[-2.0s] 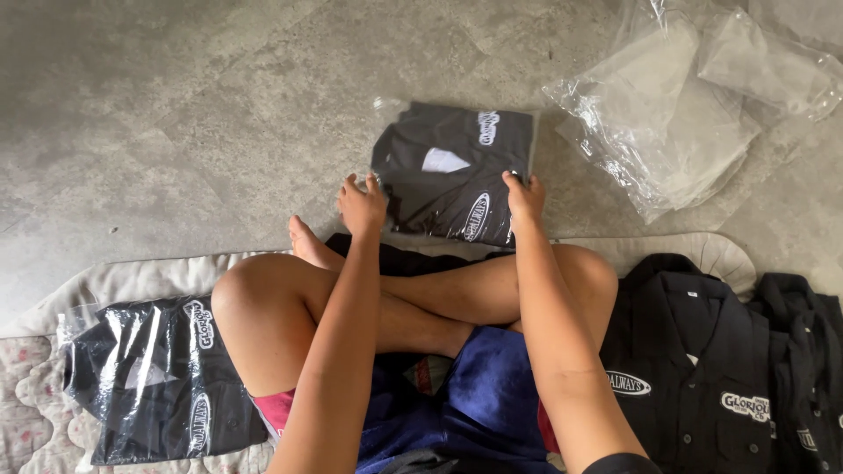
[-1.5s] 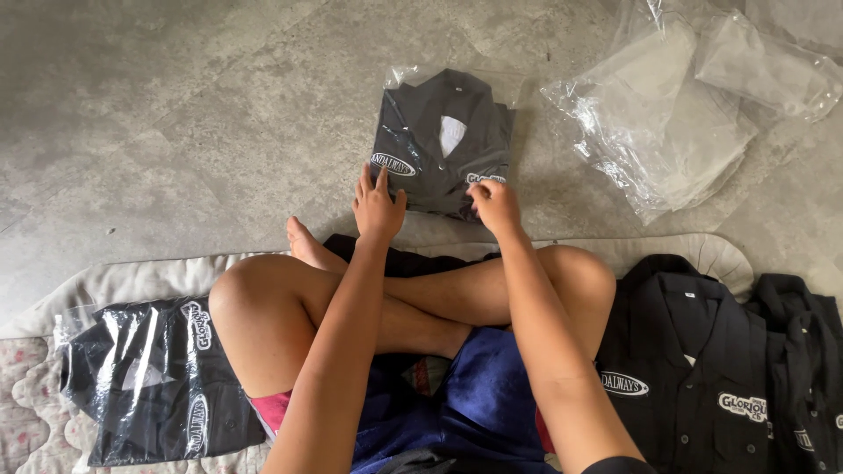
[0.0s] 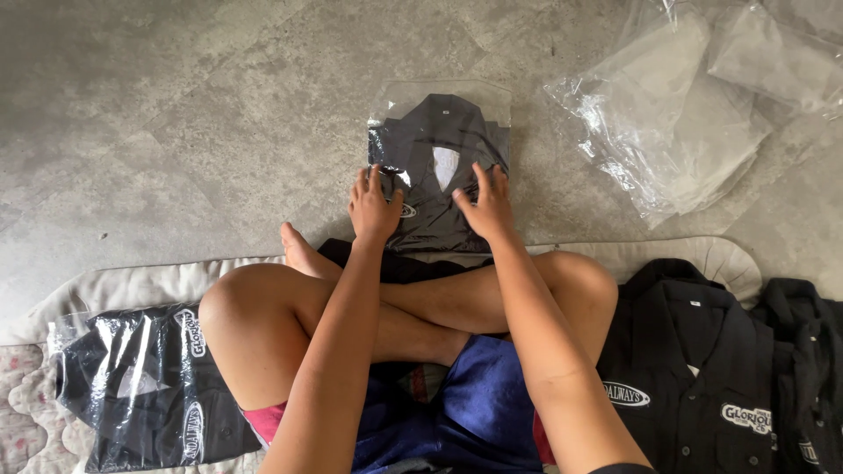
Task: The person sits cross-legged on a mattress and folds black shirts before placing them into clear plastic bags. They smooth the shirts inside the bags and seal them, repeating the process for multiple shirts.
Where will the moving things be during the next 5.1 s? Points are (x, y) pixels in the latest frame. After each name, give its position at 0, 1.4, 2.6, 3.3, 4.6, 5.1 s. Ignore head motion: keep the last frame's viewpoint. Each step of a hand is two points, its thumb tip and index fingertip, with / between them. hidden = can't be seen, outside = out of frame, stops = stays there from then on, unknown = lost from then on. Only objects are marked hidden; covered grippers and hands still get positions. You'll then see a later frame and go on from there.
black shirt packed in clear plastic bag: (440, 169) (99, 272) (206, 363) (204, 364) hidden hidden
folded black shirt with white patches: (690, 382) (690, 382) (690, 382) (690, 382) (690, 382) (698, 363)
left hand: (399, 192)/(375, 166) (70, 388)/(58, 380) (195, 386)/(144, 396) (178, 391)/(128, 405) (646, 455)/(689, 422) (627, 434)/(702, 433)
right hand: (455, 192)/(477, 165) (118, 252)/(90, 229) (187, 356)/(173, 293) (118, 288)/(101, 259) (711, 463)/(712, 463) (736, 463)/(727, 450)

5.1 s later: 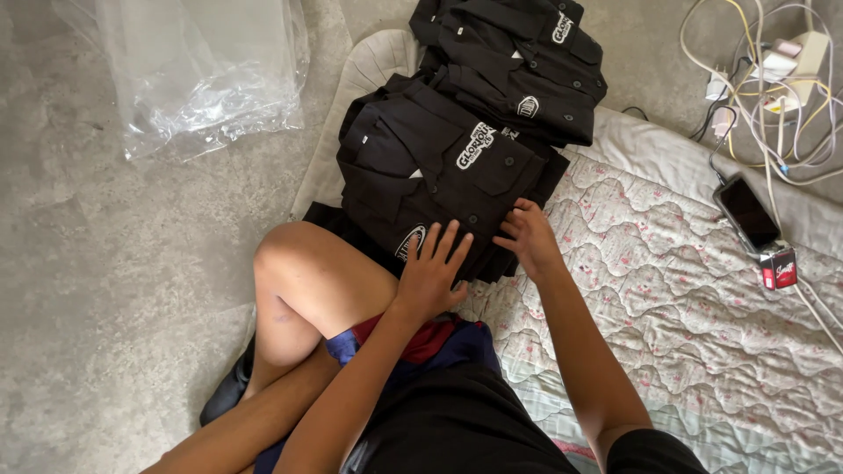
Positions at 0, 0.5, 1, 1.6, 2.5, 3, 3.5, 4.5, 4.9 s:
folded black shirt with white patches: (441, 182) (441, 207) (469, 183) (459, 203) (170, 287) (172, 294) stops
clear plastic bag: (204, 72) (204, 72) (204, 72) (204, 72) (204, 72) (204, 72) (204, 72) (204, 72) (181, 57)
left hand: (457, 280)/(471, 235) (440, 298)/(464, 277) (396, 229)/(368, 215) (379, 237)/(389, 222) (174, 356)/(172, 362) (178, 354)/(175, 360) (214, 295)/(173, 289) stops
right hand: (515, 209)/(511, 201) (461, 197)/(446, 192) (478, 192)/(462, 184) (544, 200)/(525, 186) (219, 247)/(207, 220) (215, 269)/(214, 237) (214, 287)/(192, 256) (137, 73)/(123, 14) (173, 50)/(211, 45)

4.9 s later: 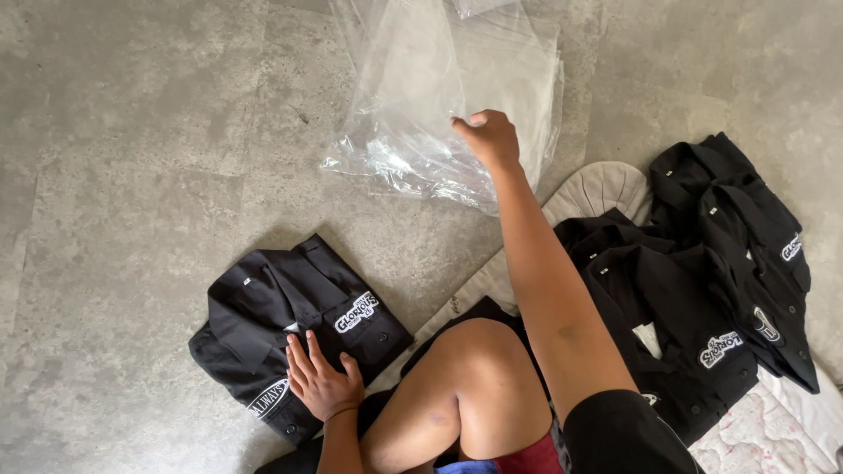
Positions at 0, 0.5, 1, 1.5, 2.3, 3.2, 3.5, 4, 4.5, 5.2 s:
clear plastic bag: (421, 105) (420, 108) (339, 230) (289, 262) (265, 288) (270, 297) (243, 292) (250, 308) (271, 298) (289, 285)
left hand: (340, 354)/(308, 334) (340, 360)/(307, 337) (324, 361)/(297, 345) (270, 407)/(278, 385) (250, 417)/(240, 400) (223, 423)/(208, 409) (192, 456)/(164, 458) (296, 404)/(303, 399) (291, 422)/(295, 415) (261, 413)/(269, 409)
right hand: (452, 117)/(473, 119) (459, 179)/(473, 161) (345, 311)/(328, 282) (361, 320)/(352, 305) (367, 293)/(371, 278) (367, 331)/(376, 323) (337, 327)/(343, 315) (295, 377)/(304, 367) (340, 308)/(343, 307) (368, 293)/(370, 288)

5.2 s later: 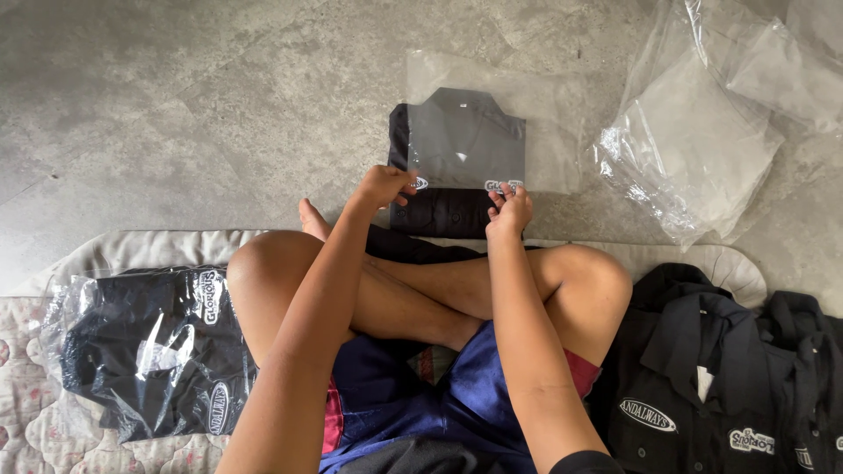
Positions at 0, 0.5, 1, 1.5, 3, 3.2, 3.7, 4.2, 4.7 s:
folded black shirt with white patches: (457, 165) (457, 165) (457, 165) (452, 169) (490, 172) (493, 169) (493, 170) (491, 185) (498, 188)
clear plastic bag: (495, 125) (452, 115) (424, 122) (397, 135) (328, 138) (329, 131) (336, 135) (329, 127) (328, 132)
left hand: (414, 175)/(412, 182) (400, 164)/(374, 132) (391, 164)/(375, 133) (397, 172)/(365, 153) (388, 183)/(385, 155) (449, 196)/(426, 200) (437, 194)/(416, 196) (444, 175)/(432, 185) (430, 171)/(421, 170)
right hand: (519, 187)/(517, 189) (472, 189)/(477, 188) (520, 188)/(535, 170) (501, 189)/(514, 192) (451, 217)/(472, 203) (482, 172)/(482, 146) (469, 133)/(464, 96) (488, 160)/(495, 146) (469, 205)/(477, 166)

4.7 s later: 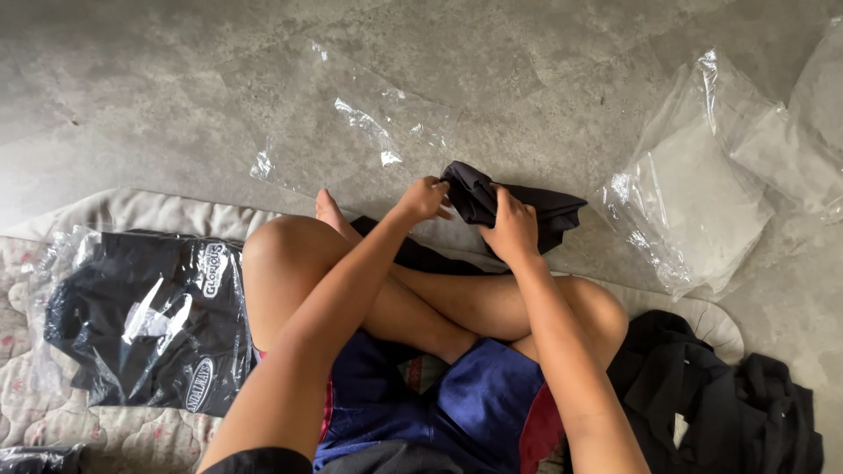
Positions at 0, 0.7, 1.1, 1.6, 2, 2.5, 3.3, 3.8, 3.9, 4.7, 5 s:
folded black shirt with white patches: (510, 211) (514, 204) (515, 206) (519, 204) (497, 196) (486, 177) (464, 172) (456, 172) (455, 172) (427, 160) (427, 162)
clear plastic bag: (356, 129) (357, 127) (360, 126) (418, 127) (428, 129) (423, 115) (437, 105) (438, 101) (441, 101) (421, 91) (425, 95)
left hand: (447, 183)/(437, 181) (443, 213)/(425, 167) (419, 196)/(412, 189) (459, 191)/(455, 185) (464, 191)/(460, 186) (480, 212)/(471, 199) (416, 168)/(401, 171) (435, 180)/(415, 147) (452, 184)/(440, 152) (471, 181)/(464, 169) (476, 186)/(469, 186)
right hand: (479, 222)/(493, 187) (493, 207)/(504, 185) (495, 208)/(504, 186) (500, 200)/(508, 169) (478, 177)/(489, 167) (468, 208)/(475, 161) (495, 189)/(507, 198) (476, 203)/(473, 202) (473, 202)/(470, 202) (451, 209)/(450, 183) (448, 208)/(451, 181)

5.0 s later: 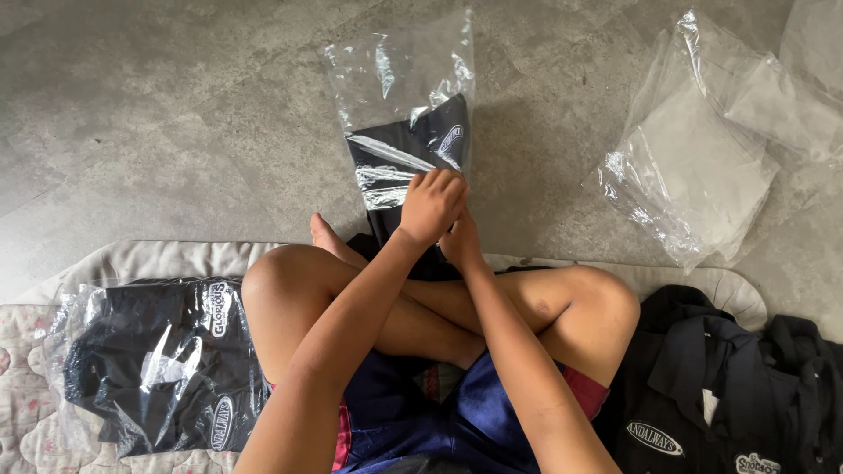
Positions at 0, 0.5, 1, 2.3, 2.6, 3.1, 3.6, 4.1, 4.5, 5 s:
folded black shirt with white patches: (414, 174) (429, 179) (442, 177) (458, 173) (462, 170) (432, 177) (429, 171) (453, 169) (447, 172) (443, 169)
clear plastic bag: (402, 108) (419, 119) (431, 124) (444, 124) (449, 120) (423, 133) (424, 134) (438, 125) (439, 133) (444, 141)
left hand: (467, 190)/(459, 191) (417, 174)/(387, 154) (402, 180)/(385, 190) (429, 192)/(417, 208) (414, 172)/(408, 194) (469, 196)/(461, 163) (485, 220)/(481, 213) (423, 181)/(411, 193) (459, 184)/(426, 142) (498, 234)/(498, 212)
right hand: (442, 216)/(441, 188) (454, 201)/(470, 190) (472, 197)/(490, 190) (482, 201)/(477, 196) (484, 199)/(481, 194) (447, 199)/(463, 196) (449, 215)/(466, 202) (473, 202)/(473, 194) (455, 200)/(483, 191) (460, 203)/(480, 200)

